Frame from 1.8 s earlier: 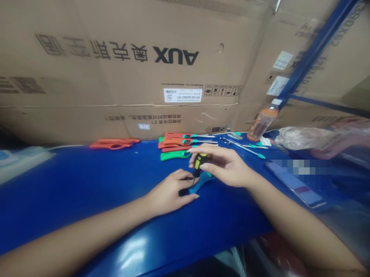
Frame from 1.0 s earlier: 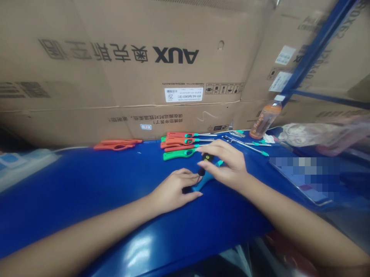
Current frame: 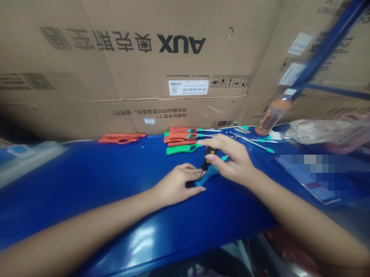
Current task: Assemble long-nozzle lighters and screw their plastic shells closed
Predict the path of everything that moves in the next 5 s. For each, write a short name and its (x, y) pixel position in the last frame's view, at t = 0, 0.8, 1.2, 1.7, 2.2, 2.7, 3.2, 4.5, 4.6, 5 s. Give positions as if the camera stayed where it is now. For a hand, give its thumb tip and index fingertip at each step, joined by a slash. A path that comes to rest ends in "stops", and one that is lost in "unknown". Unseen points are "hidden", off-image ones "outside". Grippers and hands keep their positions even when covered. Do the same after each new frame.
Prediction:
left hand: (206, 191)/(211, 177) (206, 191)/(211, 176) (206, 191)/(211, 178) (205, 191)/(208, 182) (206, 191)/(208, 181) (207, 191)/(210, 179) (206, 190)/(206, 184) (208, 191)/(210, 177) stops
right hand: (207, 156)/(198, 147) (211, 155)/(197, 148) (211, 161)/(196, 147) (206, 164)/(196, 156) (206, 162)/(196, 160) (208, 161)/(195, 147) (198, 169)/(198, 162) (209, 158)/(196, 149) (207, 162)/(197, 151) (202, 158)/(207, 147)

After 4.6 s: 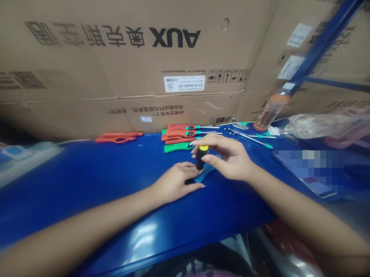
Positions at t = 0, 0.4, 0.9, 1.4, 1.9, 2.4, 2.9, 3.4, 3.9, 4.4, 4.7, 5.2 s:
black and yellow screwdriver: (201, 158) (205, 154) (204, 157) (202, 160) (236, 130) (244, 124) (238, 134) (240, 136) (243, 138) (245, 141) stops
blue long-nozzle lighter: (205, 172) (205, 172) (205, 173) (204, 174) (204, 168) (202, 171) (189, 153) (184, 130) (190, 128) (186, 128) stops
left hand: (205, 188)/(207, 176) (205, 189)/(208, 174) (205, 188)/(206, 179) (205, 188)/(202, 182) (196, 181)/(204, 162) (191, 178)/(201, 162) (190, 159)/(186, 151) (185, 134)/(181, 128) (181, 129)/(183, 124) (155, 129)/(154, 121) (117, 131)/(119, 130) (113, 138)/(114, 136)
right hand: (202, 159)/(192, 147) (198, 155)/(202, 143) (199, 160)/(194, 146) (199, 166)/(191, 155) (243, 111)/(241, 112) (239, 124)/(245, 124) (238, 138)/(235, 137) (220, 136)/(218, 129) (220, 143)/(220, 136) (219, 144)/(221, 129) stops

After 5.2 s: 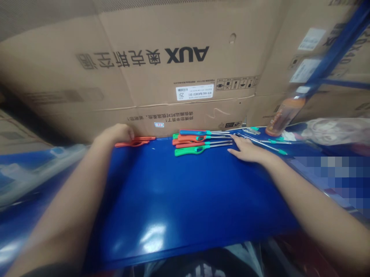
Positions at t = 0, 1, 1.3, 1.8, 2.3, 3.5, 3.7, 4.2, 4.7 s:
red lighter shell half: (138, 139) (163, 150) (176, 155) (205, 163) (208, 153) (203, 164) (203, 164) (205, 164) (206, 162)
red lighter shell half: (138, 141) (163, 153) (175, 159) (205, 165) (207, 163) (207, 178) stops
right hand: (228, 149)/(230, 135) (228, 149)/(231, 135) (221, 146)/(219, 135) (215, 170)/(215, 169) (221, 146)/(223, 151) (216, 169)/(216, 168) (216, 170)/(218, 168) (214, 170)/(216, 168) (267, 141)/(261, 138)

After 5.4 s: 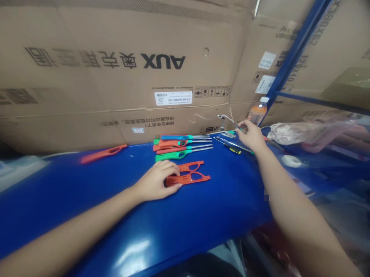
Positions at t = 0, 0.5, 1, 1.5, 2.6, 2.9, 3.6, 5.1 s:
red lighter shell half: (188, 167) (181, 165) stops
red lighter shell half: (187, 179) (183, 177) (185, 176) (185, 176) (185, 176) (182, 177) (174, 180) (174, 180)
metal nozzle with igniter wires: (238, 126) (204, 149) (198, 161) (199, 163) (198, 163) (195, 170) (193, 173) (190, 175)
left hand: (179, 185)/(181, 179) (178, 171)/(176, 161) (182, 175)/(180, 172) (176, 168)/(177, 171) (177, 172)/(173, 171) (187, 181)/(187, 172) (188, 179)/(187, 185) (187, 181)/(187, 180)
right hand: (236, 131)/(236, 128) (204, 151)/(207, 153) (198, 165)/(194, 163) (200, 164)/(207, 169) (198, 165)/(209, 169) (195, 174)/(200, 176) (193, 177)/(203, 179) (193, 179)/(192, 179)

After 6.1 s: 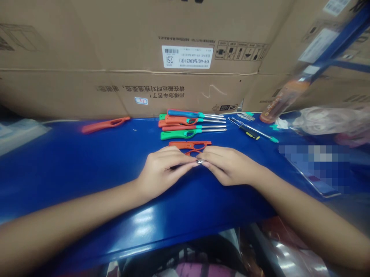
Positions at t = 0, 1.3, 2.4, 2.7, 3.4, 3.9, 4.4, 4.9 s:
metal nozzle with igniter wires: (200, 162) (199, 161) (214, 144) (215, 144) (212, 143) (213, 145) (213, 148) (212, 152)
left hand: (195, 166)/(199, 164) (196, 163)/(197, 169) (192, 158)/(194, 149) (187, 149)/(187, 148) (189, 157)/(192, 152) (186, 154)/(191, 149) (188, 155)/(192, 152) (184, 156)/(190, 153)
right hand: (205, 165)/(199, 164) (203, 161)/(198, 160) (213, 145)/(217, 149) (214, 146)/(217, 148) (211, 143)/(216, 148) (211, 147)/(214, 151) (211, 150)/(214, 152) (210, 154)/(212, 152)

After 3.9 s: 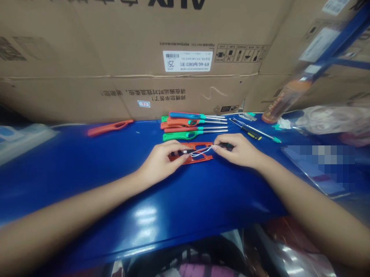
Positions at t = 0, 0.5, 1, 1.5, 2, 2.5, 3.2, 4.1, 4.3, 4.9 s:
metal nozzle with igniter wires: (214, 146) (214, 149) (213, 153) (211, 157) (210, 158) (210, 159) (209, 159) stops
left hand: (187, 155)/(192, 150) (189, 156)/(194, 154) (185, 157)/(191, 154) (185, 159)/(189, 158) (184, 158)/(188, 158) (185, 159)/(189, 159) (186, 160)/(189, 159) (186, 161)/(191, 161) (187, 158)/(190, 160) (182, 167)/(185, 163)
right hand: (213, 148)/(216, 152) (213, 150)/(216, 153) (212, 155)/(213, 153) (214, 157)/(212, 160) (211, 158)/(206, 158) (213, 158)/(209, 159) (206, 158)/(210, 161) stops

